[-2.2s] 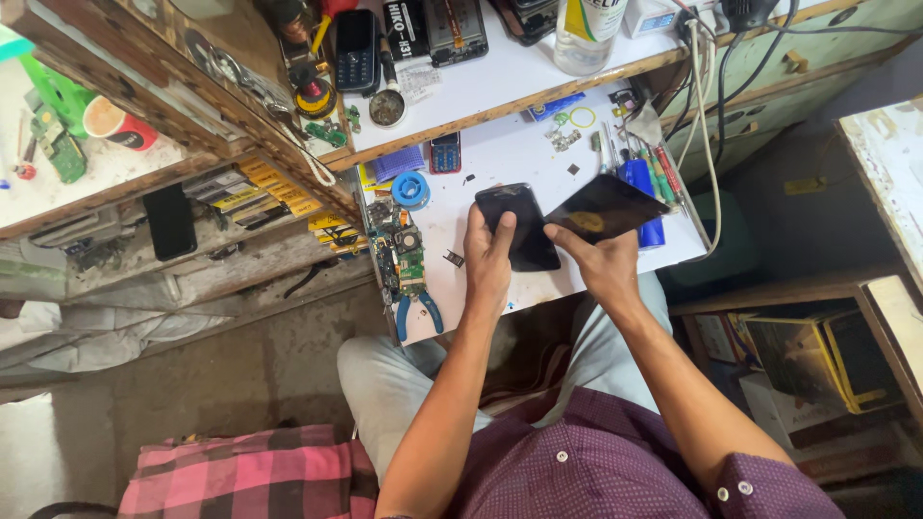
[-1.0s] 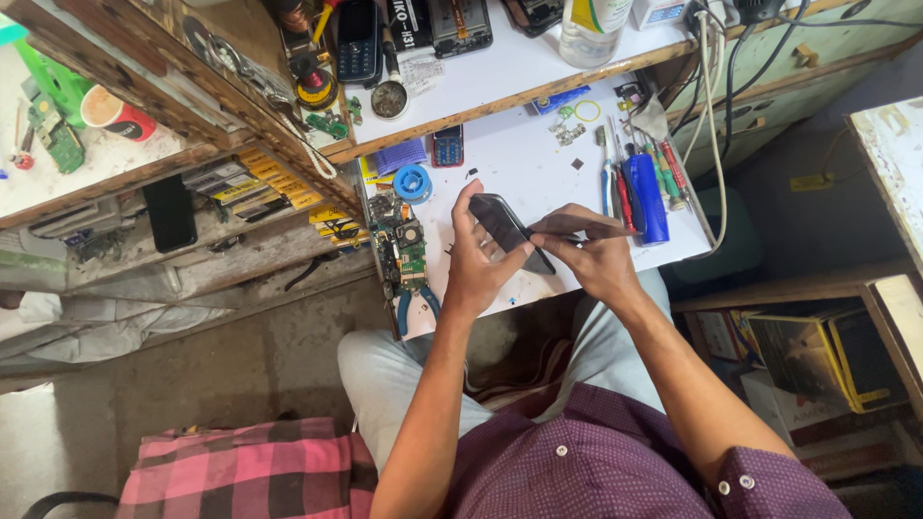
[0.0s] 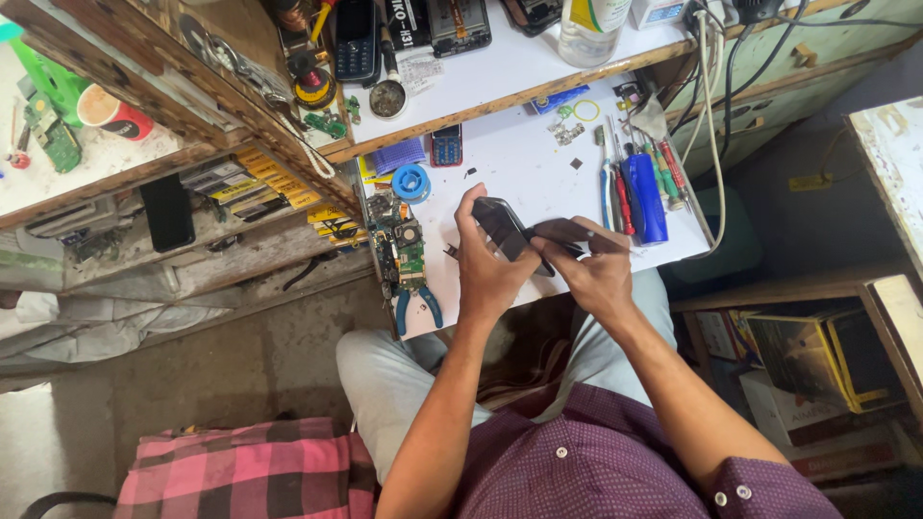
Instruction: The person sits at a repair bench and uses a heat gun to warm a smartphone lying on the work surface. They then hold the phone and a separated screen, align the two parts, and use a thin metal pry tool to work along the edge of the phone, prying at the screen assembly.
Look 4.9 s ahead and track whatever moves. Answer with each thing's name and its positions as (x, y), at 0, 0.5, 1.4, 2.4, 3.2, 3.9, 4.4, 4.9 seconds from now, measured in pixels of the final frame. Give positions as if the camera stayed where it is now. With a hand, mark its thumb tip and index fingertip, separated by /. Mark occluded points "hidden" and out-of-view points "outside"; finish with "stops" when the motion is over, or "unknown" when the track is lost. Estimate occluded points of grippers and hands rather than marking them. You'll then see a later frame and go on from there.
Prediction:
black smartphone: (509, 235) (513, 237) (524, 239) (522, 236) (516, 270) stops
thin black card with yellow logo: (580, 236) (578, 241) (592, 242) (614, 170) (592, 199) (594, 208) (586, 196) (590, 209)
left hand: (538, 250)/(483, 186) (547, 252)/(488, 190) (550, 258)/(502, 191) (547, 250)/(492, 185) (546, 272)/(484, 228) (544, 285)/(493, 232) (543, 277)/(482, 227) (546, 281)/(491, 231)
right hand: (539, 246)/(541, 232) (538, 234)/(543, 222) (543, 225)/(549, 213) (549, 211)/(560, 203) (545, 240)/(552, 232) (549, 246)/(554, 236) (545, 242)/(546, 247) (550, 243)/(551, 252)

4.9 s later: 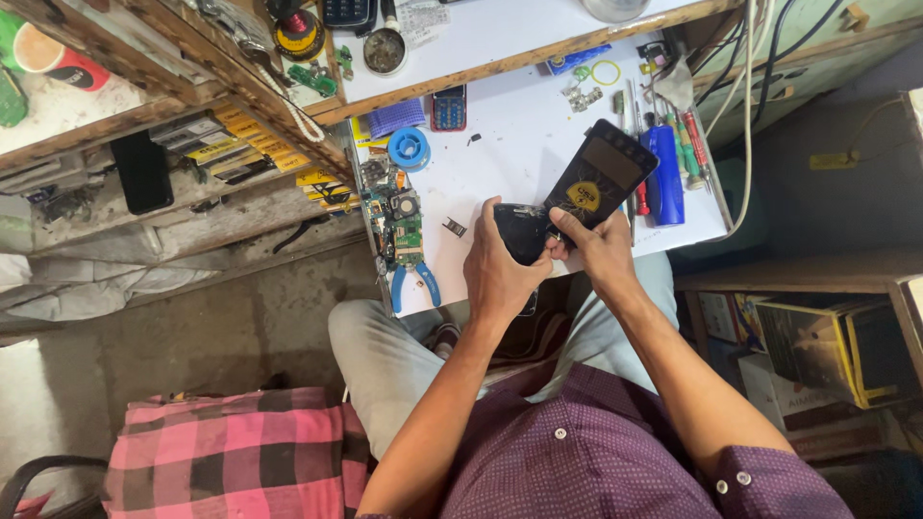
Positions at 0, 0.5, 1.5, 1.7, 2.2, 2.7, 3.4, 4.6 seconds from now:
black smartphone: (521, 242) (520, 243) (520, 245) (520, 244) (517, 239) (521, 242) (521, 242) (518, 207)
thin black card with yellow logo: (600, 177) (597, 176) (593, 176) (593, 175) (604, 165) (594, 178) (590, 178) (613, 138)
left hand: (548, 252)/(493, 197) (546, 255)/(493, 197) (544, 258)/(495, 196) (543, 257)/(494, 197) (543, 251)/(487, 190) (544, 253)/(496, 193) (541, 254)/(496, 192) (546, 210)/(494, 154)
right hand: (554, 213)/(555, 222) (551, 213)/(553, 218) (551, 214)/(551, 222) (550, 214)/(552, 220) (556, 214)/(555, 215) (554, 209)/(553, 214) (550, 210)/(550, 215) (558, 187)/(556, 186)

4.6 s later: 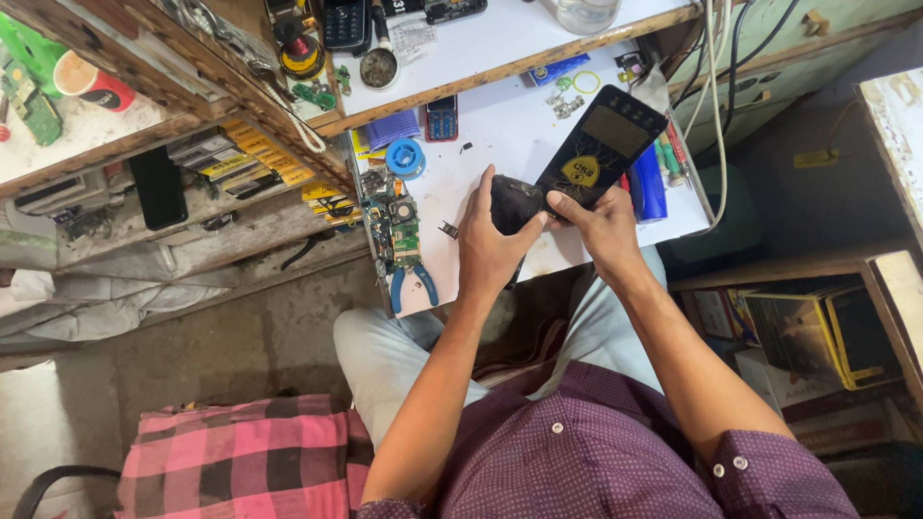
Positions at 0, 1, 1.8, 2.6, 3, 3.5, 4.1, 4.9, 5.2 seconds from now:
black smartphone: (513, 216) (511, 217) (503, 214) (498, 215) (496, 214) (479, 218) (478, 219) (469, 220) (466, 223)
thin black card with yellow logo: (601, 147) (598, 152) (579, 161) (582, 157) (588, 140) (593, 200) (559, 238) (534, 270) (539, 273)
left hand: (540, 218)/(489, 166) (538, 222)/(491, 164) (532, 213)/(482, 163) (525, 219)/(486, 166) (523, 218)/(481, 167) (482, 203)/(442, 167) (477, 205)/(435, 171) (473, 211)/(435, 171) (490, 234)/(439, 170)
right hand: (551, 195)/(549, 194) (550, 194)/(548, 195) (540, 191)/(541, 189) (539, 198)/(537, 197) (542, 195)/(537, 196) (541, 227)/(543, 222) (521, 244)/(525, 238) (526, 265)/(509, 238) (525, 269)/(509, 239)

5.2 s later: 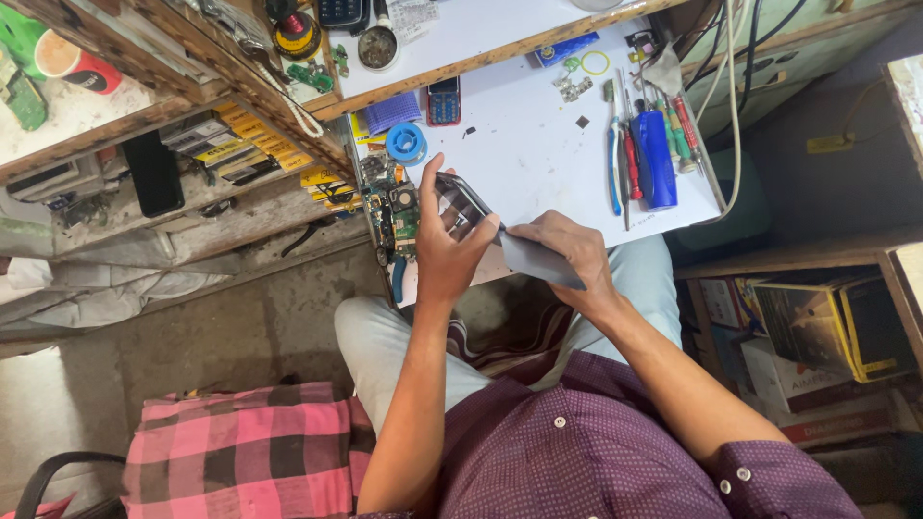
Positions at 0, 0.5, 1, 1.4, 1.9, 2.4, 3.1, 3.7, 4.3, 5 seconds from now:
black smartphone: (469, 211) (477, 211) (474, 216) (483, 218) (490, 219) (499, 217) (495, 217) (459, 217) (458, 220) (475, 221)
thin black card with yellow logo: (542, 261) (554, 253) (592, 239) (590, 258) (580, 270) (572, 258) (570, 260) (565, 249) (567, 255) (594, 274)
left hand: (493, 222)/(440, 156) (494, 227)/(448, 153) (495, 219)/(430, 164) (503, 223)/(444, 168) (518, 226)/(461, 167) (527, 228)/(473, 167) (520, 228)/(472, 168) (466, 213)/(405, 179) (462, 217)/(407, 189) (476, 213)/(424, 193)
right hand: (528, 257)/(513, 227) (529, 244)/(518, 227) (547, 241)/(546, 238) (542, 253)/(544, 246) (548, 253)/(548, 243) (553, 258)/(548, 251) (547, 261)/(552, 252) (530, 243)/(528, 235) (527, 243)/(530, 239) (543, 239)/(552, 242)

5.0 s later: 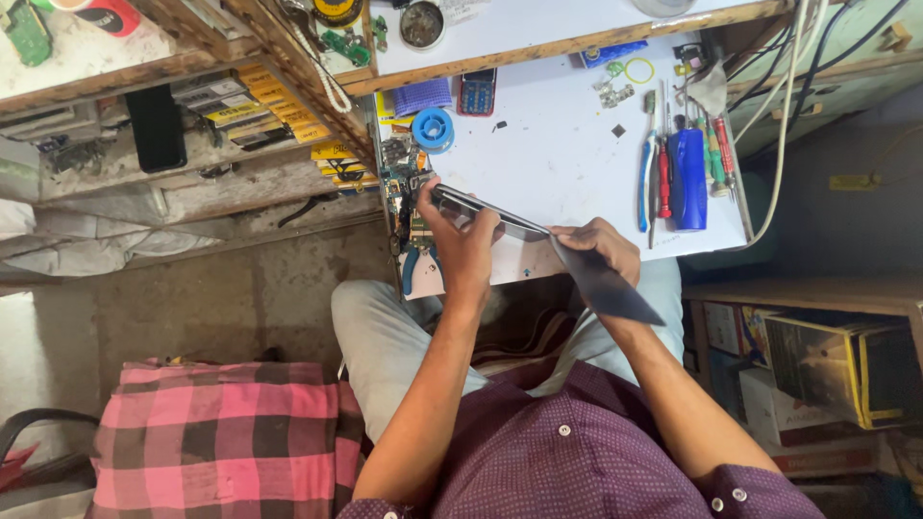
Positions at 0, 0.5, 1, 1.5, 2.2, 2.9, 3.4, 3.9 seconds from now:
black smartphone: (489, 215) (494, 212) (506, 221) (509, 216) (524, 210) (523, 210) stops
thin black card with yellow logo: (604, 283) (599, 294) (595, 288) (659, 237) (610, 248) (627, 251) (617, 284) (607, 283)
left hand: (492, 207)/(439, 179) (498, 207)/(448, 178) (505, 213)/(458, 189) (513, 210)/(459, 178) (545, 216)/(481, 167) (549, 217)/(486, 165) (539, 214)/(481, 162) (532, 219)/(472, 151)
right hand: (556, 241)/(566, 246) (564, 256)/(566, 245) (560, 264)/(563, 255) (587, 245)/(592, 239) (597, 247)/(591, 230) (595, 249)/(589, 234) (588, 263)/(580, 239) (587, 271)/(573, 241)

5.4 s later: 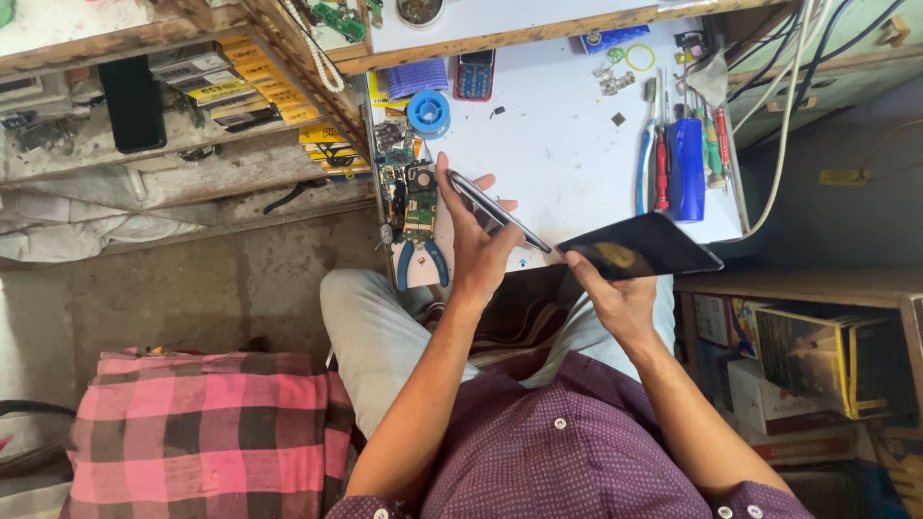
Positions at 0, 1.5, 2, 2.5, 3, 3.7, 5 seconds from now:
thin black card with yellow logo: (637, 248) (608, 282) (604, 305) (568, 166) (555, 167) stops
blue battery pack: (687, 170) (687, 170) (687, 170) (687, 170) (686, 159) (672, 144) (666, 174)
blue and white toothbrush: (645, 154) (645, 154) (645, 154) (645, 154) (645, 154) (619, 156) (611, 154)
red-handled screwdriver: (662, 170) (662, 170) (662, 170) (662, 170) (662, 170) (634, 161) (642, 168)
right hand: (572, 258)/(572, 250) (568, 263)/(570, 250) (576, 277)/(568, 257) (562, 215)/(596, 172) (666, 203)/(671, 174) (646, 159)/(647, 139) (631, 100)/(627, 87)

